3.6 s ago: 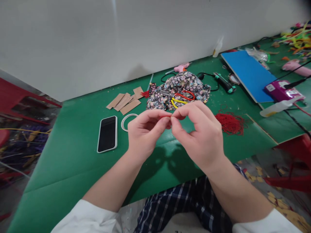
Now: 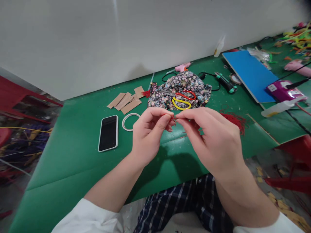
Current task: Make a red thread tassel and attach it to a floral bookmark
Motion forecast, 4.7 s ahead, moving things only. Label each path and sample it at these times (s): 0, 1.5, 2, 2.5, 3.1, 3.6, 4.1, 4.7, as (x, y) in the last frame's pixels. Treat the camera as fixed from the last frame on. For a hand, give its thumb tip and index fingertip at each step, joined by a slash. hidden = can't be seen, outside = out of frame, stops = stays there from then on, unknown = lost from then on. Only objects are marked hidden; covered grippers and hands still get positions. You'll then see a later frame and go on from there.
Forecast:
red thread tassel: (173, 120) (168, 117) (169, 124) (168, 124) (165, 125) stops
left hand: (169, 115)/(171, 115) (165, 110)/(168, 113) (160, 109)/(161, 113) (158, 109)/(158, 114) (159, 109)/(160, 116) (156, 110)/(161, 116) stops
right hand: (183, 121)/(177, 120) (178, 117)/(172, 122) (180, 121)/(177, 127) (180, 121)/(178, 127) (178, 127)/(170, 128) (182, 129)/(171, 131) (180, 127)/(171, 130) (181, 128)/(173, 133)

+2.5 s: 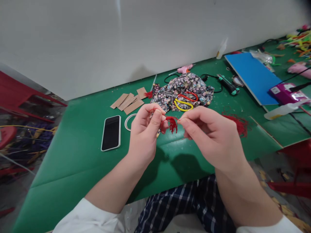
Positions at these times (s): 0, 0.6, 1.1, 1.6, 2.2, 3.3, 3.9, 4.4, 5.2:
red thread tassel: (172, 124) (169, 126) (170, 127) (170, 127) (171, 127) (170, 128) (177, 128) (179, 120) (174, 121)
left hand: (163, 110)/(162, 115) (164, 110)/(164, 116) (161, 111)/(165, 117) (160, 110)/(164, 116) (160, 110)/(164, 117) (162, 110)/(164, 116) (173, 112)/(177, 118) (181, 126)/(173, 130) (170, 117)/(171, 116)
right hand: (184, 122)/(182, 128) (182, 127)/(173, 128) (185, 129)/(175, 131) (184, 128)/(175, 130) (185, 129)/(177, 133) (185, 135)/(179, 137) (185, 119)/(179, 120) (184, 115)/(178, 114) (181, 119)/(176, 114)

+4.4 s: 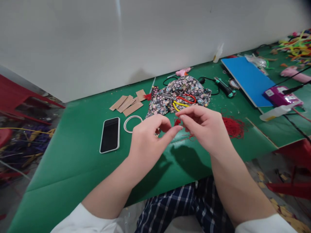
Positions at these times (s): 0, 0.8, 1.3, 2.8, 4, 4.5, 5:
left hand: (179, 128)/(171, 131) (168, 119)/(170, 118) (170, 123)/(172, 122) (167, 120)/(171, 118) (170, 120)/(170, 121) stops
right hand: (182, 117)/(177, 117) (179, 121)/(174, 116) (177, 127)/(169, 115) (176, 123)/(172, 124) (176, 123)/(171, 120) (180, 121)/(175, 121) (182, 123)/(180, 124)

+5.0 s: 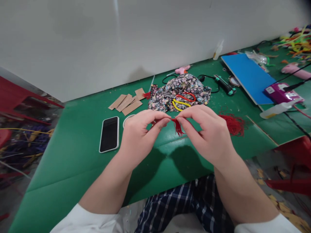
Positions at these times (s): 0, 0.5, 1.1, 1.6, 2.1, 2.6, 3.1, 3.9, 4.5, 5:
red thread tassel: (178, 126) (175, 123) (172, 128) (171, 126) (168, 129) (170, 133) (168, 127) (169, 130) (175, 136) (168, 120)
left hand: (168, 120)/(170, 120) (166, 119)/(168, 122) (168, 115)/(167, 128) (176, 125)/(175, 122) (172, 123)/(169, 116) (175, 121)/(178, 120) (173, 115)/(170, 117) (175, 120)/(174, 121) (177, 125)/(176, 127) (169, 114)/(165, 113)
right hand: (182, 121)/(179, 123) (181, 121)/(180, 124) (180, 121)/(175, 121) (177, 124)/(171, 118) (178, 122)/(179, 119) (182, 116)/(180, 114) (174, 121)/(177, 122) (177, 123)/(176, 124) (182, 115)/(180, 115) (168, 122)/(166, 124)

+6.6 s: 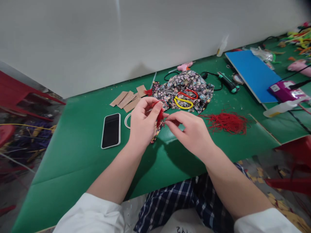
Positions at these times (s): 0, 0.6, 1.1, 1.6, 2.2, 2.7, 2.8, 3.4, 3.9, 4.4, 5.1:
red thread tassel: (160, 116) (163, 116) (165, 121) (165, 128) (165, 131) (161, 138) (156, 139) (155, 131) (150, 137) (147, 137) (145, 135)
left hand: (165, 102)/(161, 103) (167, 104)/(163, 106) (170, 107)/(166, 109) (179, 116)/(175, 112) (178, 122)/(175, 102) (174, 132)/(169, 101) (170, 132)/(165, 100) (162, 128)/(164, 114) (160, 132)/(165, 103) (160, 130)/(163, 103) (157, 127)/(160, 105)
right hand: (167, 123)/(165, 124) (164, 125)/(165, 125) (176, 120)/(174, 121) (181, 119)/(179, 120) (182, 122)/(180, 124) (170, 140)/(161, 129) (167, 136)/(159, 130) (172, 124)/(169, 126) (165, 128)/(162, 127) (161, 136)/(155, 119) (161, 129)/(162, 130)

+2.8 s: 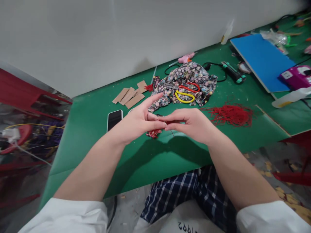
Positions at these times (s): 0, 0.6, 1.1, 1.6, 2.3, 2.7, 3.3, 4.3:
red thread tassel: (154, 133) (153, 125) (148, 131) (145, 131) (143, 129) (146, 132) (153, 120) (142, 122)
left hand: (167, 126)/(163, 94) (159, 122)/(162, 108) (157, 126)/(161, 97) (156, 124)/(160, 97) (153, 121)/(157, 99) (154, 121)/(161, 103) (153, 121)/(160, 115) (156, 121)/(155, 122)
right hand: (164, 130)/(157, 124) (170, 118)/(167, 120) (162, 122)/(160, 121) (157, 129)/(152, 113) (158, 123)/(160, 123) (160, 124)/(163, 122) (162, 120)/(157, 120) (163, 119)/(160, 122)

